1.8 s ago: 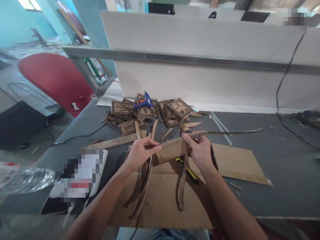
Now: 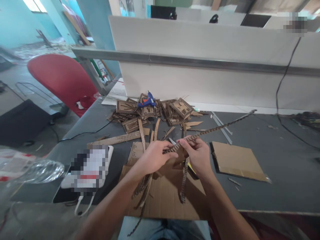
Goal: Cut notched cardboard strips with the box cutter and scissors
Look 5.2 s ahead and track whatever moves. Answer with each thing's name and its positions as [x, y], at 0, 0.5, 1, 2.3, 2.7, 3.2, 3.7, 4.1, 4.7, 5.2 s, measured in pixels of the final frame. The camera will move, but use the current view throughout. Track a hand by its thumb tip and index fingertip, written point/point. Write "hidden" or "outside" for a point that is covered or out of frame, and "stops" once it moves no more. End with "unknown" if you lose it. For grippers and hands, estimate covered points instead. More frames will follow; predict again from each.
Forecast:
yellow and black scissors: [191, 169] [191, 169] [191, 169] [191, 169] [187, 155] [187, 155] [200, 158] [204, 161] [202, 166] [189, 164]
small cardboard rectangle: [176, 157] [178, 152] [178, 154] [176, 159] [170, 157] [168, 155] [164, 151] [165, 152] [164, 153] [166, 154]
long blue-backed corrugated strip: [209, 131] [211, 131] [214, 132] [203, 143] [184, 137] [180, 134] [173, 130] [174, 131] [174, 132] [176, 135]
curved corrugated cardboard strip: [185, 176] [185, 176] [185, 176] [185, 176] [185, 176] [185, 176] [180, 165] [200, 179] stops
left hand: [176, 154]/[178, 151] [163, 152]/[163, 154] [164, 155]/[164, 148] [174, 142]/[170, 149] [166, 138]/[162, 145] [164, 136]/[160, 146] [159, 133]/[157, 143] [161, 135]/[158, 144] [162, 135]/[158, 140] [165, 136]/[162, 146]
right hand: [182, 140]/[183, 141] [197, 132]/[197, 132] [195, 134]/[195, 135] [188, 149]/[184, 148] [192, 166]/[197, 148] [196, 167]/[191, 155] [205, 169]/[203, 164] [213, 174]/[213, 160] [202, 178]/[197, 166] [189, 178]/[185, 167]

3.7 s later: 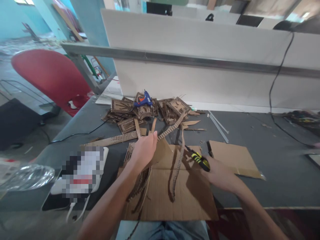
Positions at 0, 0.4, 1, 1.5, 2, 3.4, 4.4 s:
yellow and black scissors: [198, 157] [201, 160] [200, 166] [188, 164] [185, 163] [208, 156] [207, 159]
small cardboard rectangle: [162, 152] [164, 152] [163, 153] [166, 155] [166, 155] [162, 164] [173, 164]
long blue-backed corrugated strip: [170, 129] [172, 131] [171, 132] [174, 135] [175, 136] [185, 149] [185, 149]
curved corrugated cardboard strip: [177, 165] [200, 183] stops
left hand: [156, 134]/[154, 143] [158, 135]/[155, 145] [159, 135]/[155, 141] [161, 136]/[159, 146] [163, 138]/[159, 146] [151, 168]/[148, 151] [141, 190]/[141, 194]
right hand: [202, 168]/[200, 163] [210, 173]/[210, 159] [200, 178]/[195, 166] [187, 179]/[182, 167] [183, 176]/[180, 168] [203, 163]/[213, 155] [203, 165]/[212, 156]

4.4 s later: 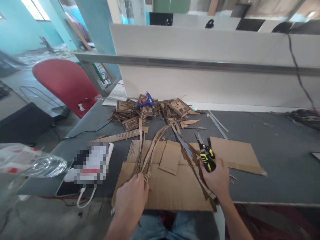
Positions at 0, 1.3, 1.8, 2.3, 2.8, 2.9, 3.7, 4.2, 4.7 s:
yellow and black scissors: [206, 155] [197, 147] [210, 153] stops
short blue-backed cardboard strip: hidden [152, 168] [149, 167] [152, 162] [163, 151] [163, 152] [166, 140] [167, 142] [167, 143]
narrow corrugated cardboard strip: [153, 148] [169, 151] [182, 140] [169, 140] [173, 131] [172, 131] [178, 125] stops
left hand: [143, 180]/[143, 185] [165, 162]/[163, 165] [152, 147]/[163, 155] [161, 144]/[165, 153] [167, 135]/[174, 146] [168, 135]/[175, 145] [162, 152]/[164, 150] [168, 154]/[163, 153] [169, 155]/[164, 151]
right hand: [202, 160]/[211, 153] [196, 156]/[193, 154] [178, 141]/[180, 142] [166, 142]/[169, 145] [169, 133]/[172, 134] [169, 133]/[172, 133] [175, 125]/[179, 127] stops

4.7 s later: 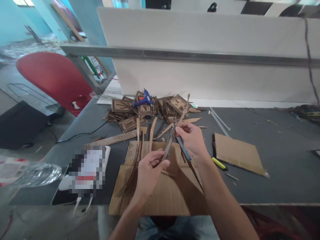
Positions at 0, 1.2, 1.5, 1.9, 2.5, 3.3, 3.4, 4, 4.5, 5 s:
yellow and black scissors: [216, 161] [216, 161] [216, 161] [216, 161] [216, 161] [216, 161] [213, 160] [202, 157] [208, 155] [191, 161]
short blue-backed cardboard strip: [166, 147] [167, 148] [167, 148] [165, 151] [165, 154] [164, 159] hidden hidden hidden hidden
narrow corrugated cardboard strip: [177, 127] [173, 130] [173, 130] [173, 132] [174, 136] [176, 137] [176, 133] [168, 135] [167, 132] [170, 130]
left hand: [169, 160]/[164, 155] [170, 160]/[165, 161] [171, 161]/[165, 161] [169, 164]/[163, 164] [167, 170]/[163, 166] [172, 149]/[172, 161] [170, 149]/[169, 163] [161, 149]/[160, 164] [160, 148]/[158, 162] [162, 147]/[159, 160]
right hand: [175, 128]/[178, 128] [172, 130]/[175, 131] [172, 130]/[174, 131] [172, 133]/[174, 133] [173, 138]/[176, 138] [173, 148]/[174, 148] [181, 148]/[181, 146] [202, 167]/[206, 153] [208, 161]/[207, 155] [190, 168]/[194, 170]

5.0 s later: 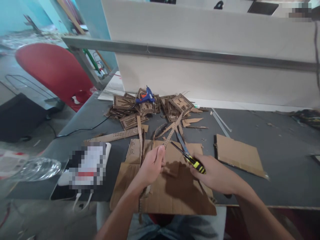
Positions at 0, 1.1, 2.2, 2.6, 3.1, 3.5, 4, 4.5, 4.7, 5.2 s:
yellow and black scissors: [193, 161] [185, 160] [209, 152] [202, 152] [201, 155] [202, 155] [206, 167] stops
short blue-backed cardboard strip: hidden hidden [144, 143] [145, 142] [126, 146] [133, 157] [150, 164] [158, 148] [162, 143] [167, 140]
wide corrugated cardboard strip: hidden hidden hidden hidden hidden hidden [171, 143] [198, 123] [189, 121] [182, 121]
left hand: [164, 146]/[161, 159] [167, 148]/[163, 161] [151, 142]/[148, 152] [151, 140]/[149, 149] [134, 144]/[133, 151] [138, 157]/[135, 163] [161, 162]/[159, 165] [166, 132]/[170, 136] [174, 130]/[176, 132] [177, 131]/[180, 135]
right hand: [192, 168]/[195, 170] [187, 167]/[187, 169] [204, 154]/[209, 153] [198, 154]/[207, 148] [200, 157]/[201, 151] [196, 164]/[196, 160] [166, 158]/[163, 151] [181, 138]/[180, 134] [178, 135]/[177, 130] [176, 130]/[178, 129]

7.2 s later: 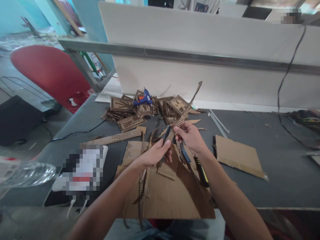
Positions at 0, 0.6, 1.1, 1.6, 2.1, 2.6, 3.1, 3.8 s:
yellow and black scissors: [201, 169] [201, 169] [201, 169] [201, 169] [201, 169] [201, 169] [201, 169] [201, 162]
wide corrugated cardboard strip: [180, 122] [177, 127] [176, 130] [178, 125] [185, 127] [194, 133] [201, 132] [181, 140]
left hand: [173, 140]/[171, 151] [171, 137]/[169, 158] [169, 137]/[168, 159] [173, 143]/[169, 154] [171, 150]/[168, 156] [165, 152]/[162, 156] [168, 148]/[165, 154] [163, 146]/[160, 151]
right hand: [173, 127]/[174, 129] [171, 129]/[174, 132] [171, 129]/[170, 134] [169, 129]/[174, 131] [178, 133]/[176, 134] [175, 144]/[173, 143] [173, 147]/[171, 143] [190, 156]/[190, 148]

